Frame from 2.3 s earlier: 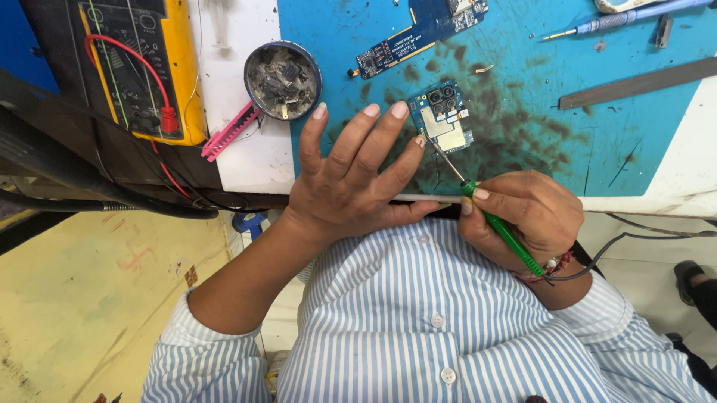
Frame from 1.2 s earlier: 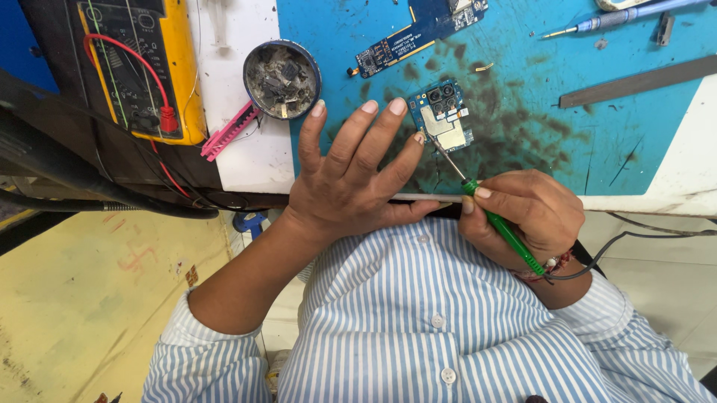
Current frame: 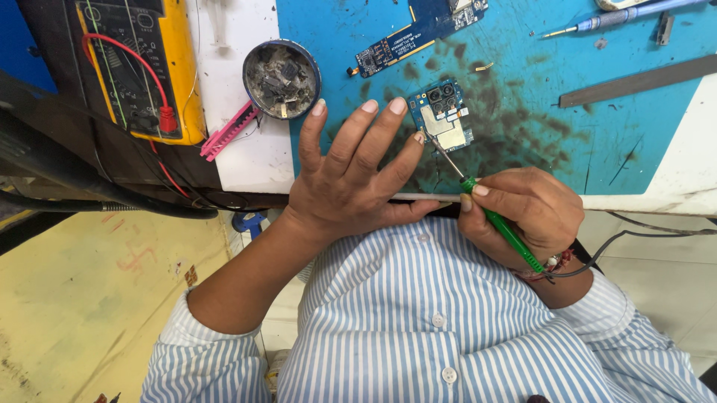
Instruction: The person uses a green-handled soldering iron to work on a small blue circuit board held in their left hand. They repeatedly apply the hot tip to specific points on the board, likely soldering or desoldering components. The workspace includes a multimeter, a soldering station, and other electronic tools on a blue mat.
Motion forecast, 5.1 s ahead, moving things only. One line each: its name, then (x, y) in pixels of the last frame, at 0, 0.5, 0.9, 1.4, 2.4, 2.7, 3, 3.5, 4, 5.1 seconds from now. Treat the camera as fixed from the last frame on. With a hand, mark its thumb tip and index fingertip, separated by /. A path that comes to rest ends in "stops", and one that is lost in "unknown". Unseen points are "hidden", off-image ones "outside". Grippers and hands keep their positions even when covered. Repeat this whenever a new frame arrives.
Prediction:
green-handled soldering iron: (485, 206) (485, 205) (484, 203) (485, 202) (484, 203) (485, 204) (485, 203) (484, 203) (487, 203) (514, 184)
right hand: (466, 193)/(479, 192) (465, 193)/(479, 192) (464, 192)/(478, 190) (466, 190)/(481, 191) (462, 189)/(478, 190) (466, 192)/(480, 191) (465, 190)/(481, 192) (464, 190)/(481, 191) (465, 189)/(481, 189) (499, 178)/(515, 167)

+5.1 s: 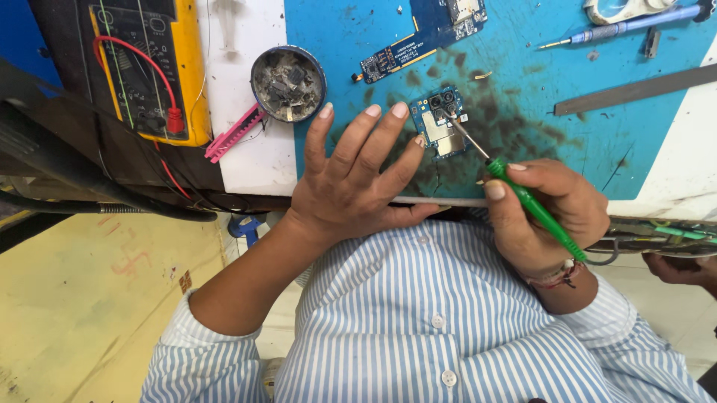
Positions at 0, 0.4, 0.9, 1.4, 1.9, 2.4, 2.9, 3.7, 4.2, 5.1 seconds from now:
green-handled soldering iron: (513, 186) (513, 193) (509, 193) (506, 194) (508, 195) (507, 195) (508, 196) (510, 199) (512, 200) outside
left hand: (435, 208)/(410, 144) (432, 206)/(412, 143) (431, 206)/(409, 145) (432, 206)/(410, 144) (431, 207)/(410, 144) (431, 209)/(411, 145) (431, 206)/(411, 144) (431, 206)/(410, 143) (431, 207)/(411, 143) (443, 212)/(426, 148)
right hand: (499, 181)/(514, 170) (496, 173)/(512, 173) (490, 175)/(508, 174) (487, 175)/(506, 174) (488, 174)/(507, 173) (486, 175)/(505, 177) (486, 174)/(506, 177) (487, 175)/(507, 179) (490, 177)/(510, 181) (709, 217)/(712, 219)

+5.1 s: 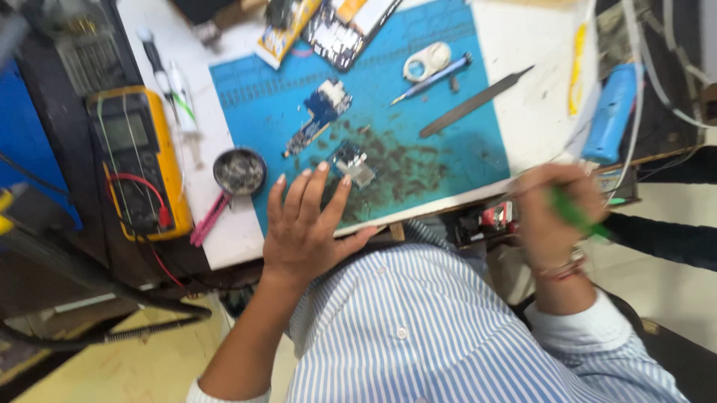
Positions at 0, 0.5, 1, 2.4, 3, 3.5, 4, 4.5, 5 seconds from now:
green-handled soldering iron: (560, 201) outside hidden hidden hidden hidden hidden hidden hidden
yellow and white toothbrush: (578, 60) (578, 60) (578, 60) (467, 138) (407, 169) (398, 170) (394, 168) (399, 172) (408, 176)
left hand: (372, 227)/(342, 181) (378, 222)/(343, 171) (352, 203)/(372, 147) (371, 201)/(339, 150) (372, 183)/(341, 139) stops
right hand: (529, 179)/(534, 180) outside unknown

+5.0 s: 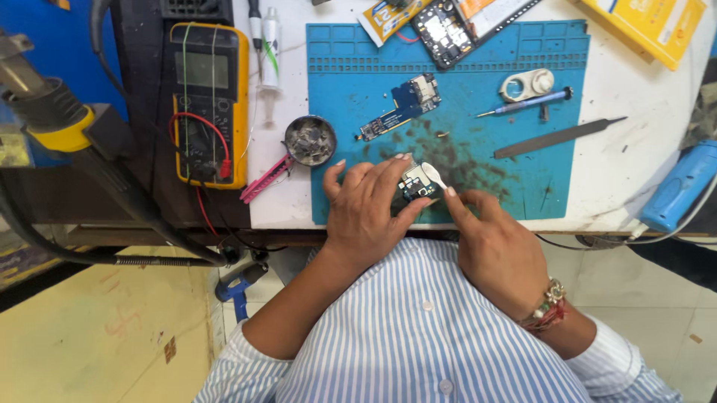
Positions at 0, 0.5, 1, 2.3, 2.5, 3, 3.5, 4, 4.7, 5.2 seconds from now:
yellow and white toothbrush: (462, 206) (465, 208) (458, 177) (498, 145) (498, 145) (498, 145) (499, 150) (560, 105) stops
black and yellow hot air gun: (64, 134) (64, 134) (64, 134) (64, 134) (64, 134) (64, 134) (64, 134) (64, 134) (64, 134) (47, 100)
left hand: (426, 203)/(405, 158) (426, 203)/(406, 160) (427, 203)/(405, 161) (432, 204)/(406, 170) (432, 202)/(407, 169) (432, 199)/(405, 165) (435, 199)/(397, 151) (418, 204)/(408, 155) (269, 232)/(223, 217) (137, 211)/(131, 210)
right hand: (468, 232)/(446, 187) (466, 232)/(445, 187) (468, 204)/(446, 163) (441, 194)/(436, 174) (441, 195)/(436, 176) (448, 185)/(441, 166) (496, 157)/(508, 136) (518, 153)/(523, 140) (474, 182)/(479, 173) (469, 184)/(474, 176)

